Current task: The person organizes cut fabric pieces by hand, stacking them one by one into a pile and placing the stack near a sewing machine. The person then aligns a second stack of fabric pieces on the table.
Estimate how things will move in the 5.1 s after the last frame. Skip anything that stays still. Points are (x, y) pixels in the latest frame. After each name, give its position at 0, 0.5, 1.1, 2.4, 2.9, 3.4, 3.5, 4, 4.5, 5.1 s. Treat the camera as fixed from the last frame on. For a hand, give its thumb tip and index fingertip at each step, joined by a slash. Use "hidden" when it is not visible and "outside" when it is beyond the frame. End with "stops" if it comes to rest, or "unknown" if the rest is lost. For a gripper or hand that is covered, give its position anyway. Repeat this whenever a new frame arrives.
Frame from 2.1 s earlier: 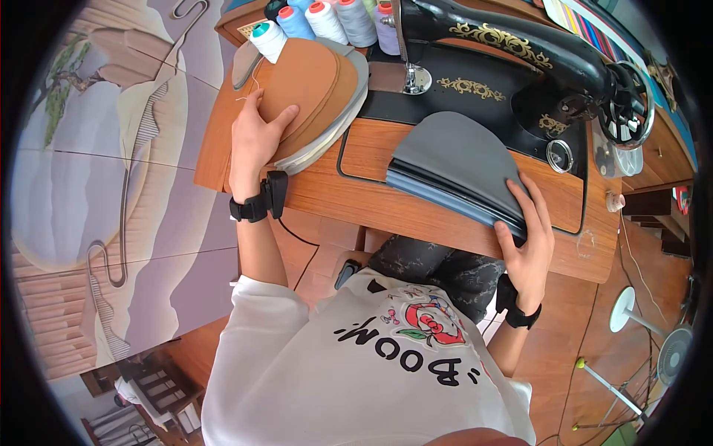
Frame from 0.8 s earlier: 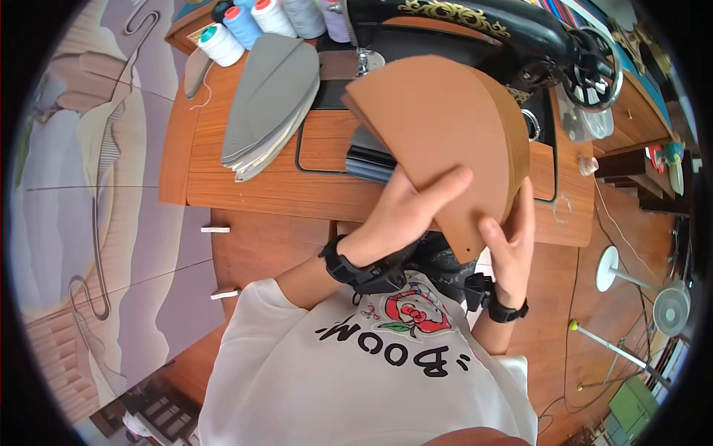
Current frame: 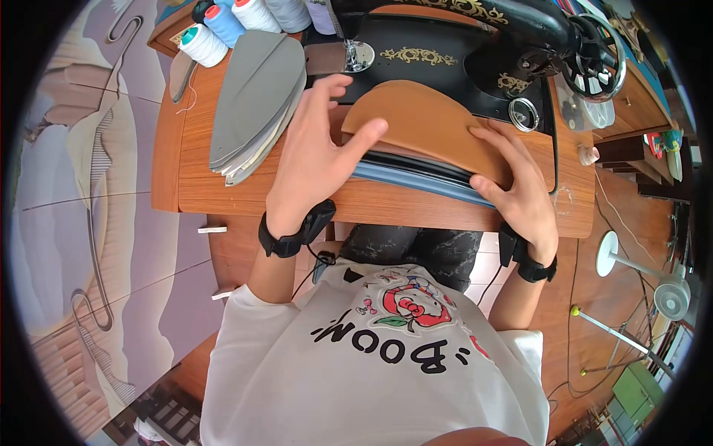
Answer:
stack of brown fabric pieces: (421, 125) (426, 130) (425, 161) (393, 225) (430, 171) (430, 205) (427, 206) (423, 197) (424, 182) (422, 190)
stack of dark gray and blue fabric pieces: (414, 174) (426, 182) (423, 214) (396, 287) (451, 102) (436, 173) (430, 173) (427, 154) (428, 131) (427, 140)
left hand: (382, 122)/(346, 81) (397, 186)/(391, 107) (378, 212)/(386, 140) (333, 249)/(333, 204) (382, 206)/(382, 118) (395, 202)/(397, 148) (397, 197)/(398, 137) (398, 207)/(377, 132) (394, 178)/(363, 116) (375, 206)/(359, 132)
right hand: (473, 175)/(479, 130) (463, 207)/(480, 144) (460, 235)/(477, 178) (443, 283)/(447, 258) (503, 203)/(478, 193) (474, 216)/(509, 151) (466, 210)/(487, 154) (463, 213)/(479, 167) (467, 194)/(490, 153) (466, 214)/(482, 169)

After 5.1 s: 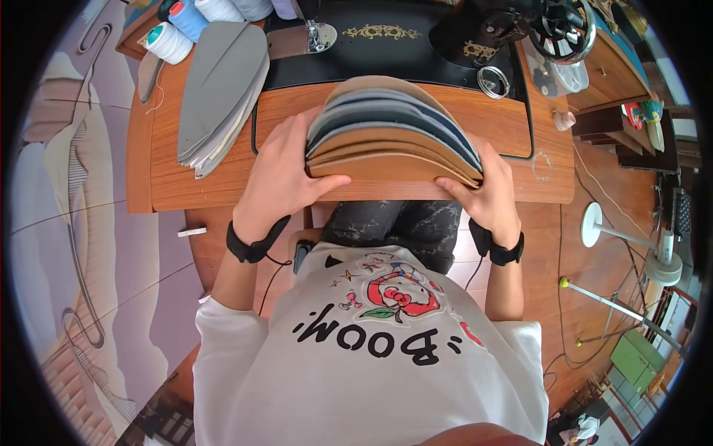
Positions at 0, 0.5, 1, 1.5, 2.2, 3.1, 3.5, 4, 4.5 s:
stack of brown fabric pieces: (392, 162) (392, 183) (391, 180) (395, 134) (394, 131) (401, 125) (397, 128) (387, 129) (388, 129)
stack of dark gray and blue fabric pieces: (392, 108) (392, 140) (391, 141) (394, 156) (397, 179) (406, 175) (401, 174) (392, 175) (393, 176)
left hand: (345, 183)/(322, 109) (352, 189)/(322, 117) (359, 192)/(337, 110) (359, 158)/(335, 107) (334, 129)/(321, 93) (370, 181)/(390, 135) (364, 178)/(368, 136) (355, 190)/(354, 144) (347, 185)/(345, 138)
right hand: (441, 183)/(453, 136) (447, 193)/(449, 140) (443, 184)/(442, 127) (453, 166)/(460, 114) (479, 141)/(470, 124) (461, 180)/(454, 133) (470, 178)/(463, 139) (468, 182)/(460, 147) (459, 180)/(452, 144)

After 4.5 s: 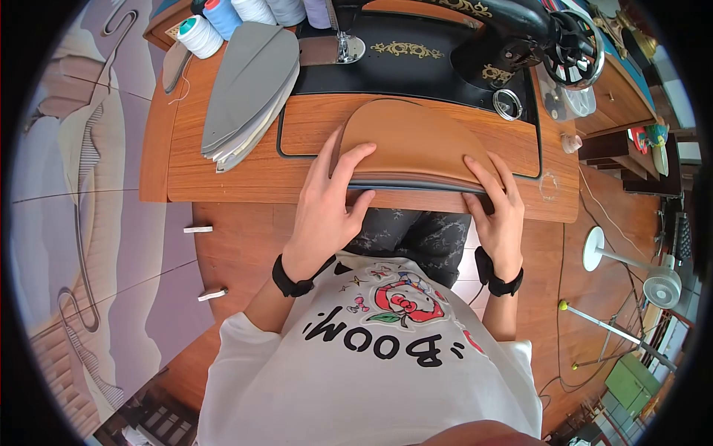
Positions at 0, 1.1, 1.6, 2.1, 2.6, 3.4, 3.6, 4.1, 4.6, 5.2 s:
stack of brown fabric pieces: (410, 142) (445, 209) (466, 226) (410, 75) (421, 112) (423, 50) (414, 42) (421, 36) (426, 36) (435, 45)
stack of dark gray and blue fabric pieces: (412, 186) (460, 255) (392, 229) (390, 144) (358, 180) (423, 98) (423, 87) (430, 84) (440, 82) (470, 96)
left hand: (368, 192)/(371, 146) (395, 247)/(405, 222) (413, 300)/(410, 259) (337, 220)/(312, 175) (354, 100)/(397, 109) (408, 46)/(380, 25) (403, 39)/(381, 9) (410, 79)/(415, 44) (401, 104)/(402, 61) (239, 86)/(232, 91)
right hand: (471, 195)/(468, 160) (455, 248)/(447, 217) (475, 239)/(477, 200) (438, 74)/(423, 80) (464, 119)/(432, 118) (442, 44)/(450, 27) (435, 40)/(445, 10) (431, 86)/(439, 42) (438, 122)/(450, 63) (420, 215)/(428, 155)

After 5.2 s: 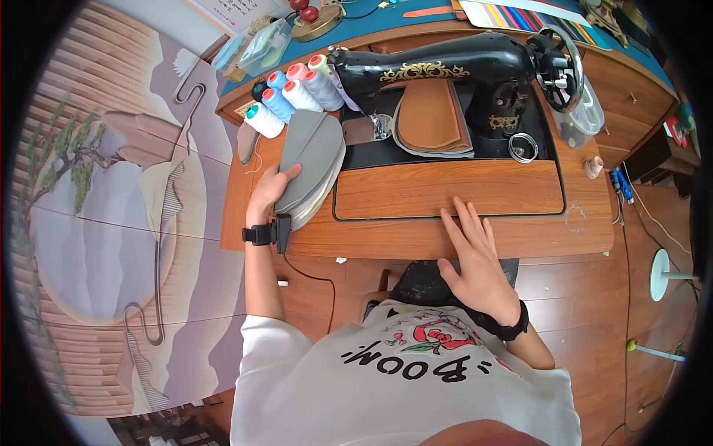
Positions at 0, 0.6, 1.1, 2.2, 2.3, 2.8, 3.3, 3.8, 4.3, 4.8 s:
stack of light gray and cream fabric pieces: (311, 163) (313, 162) (350, 182) (433, 208) (435, 205) (438, 223) (435, 219) (434, 214) (434, 211) (415, 237)
left hand: (299, 164)/(296, 167) (305, 164)/(303, 166) (369, 223)/(343, 182) (407, 238)/(386, 186) (406, 233)/(384, 186) (412, 229)/(399, 181) (415, 229)/(393, 177) (409, 223)/(397, 180) (405, 233)/(390, 182) (360, 229)/(370, 231)
right hand: (446, 264)/(447, 211) (441, 264)/(443, 219) (405, 295)/(427, 205) (477, 231)/(487, 184) (479, 230)/(487, 182) (486, 229)/(489, 180) (473, 233)/(484, 188) (478, 235)/(478, 196) (482, 236)/(487, 201) (472, 235)/(460, 203)

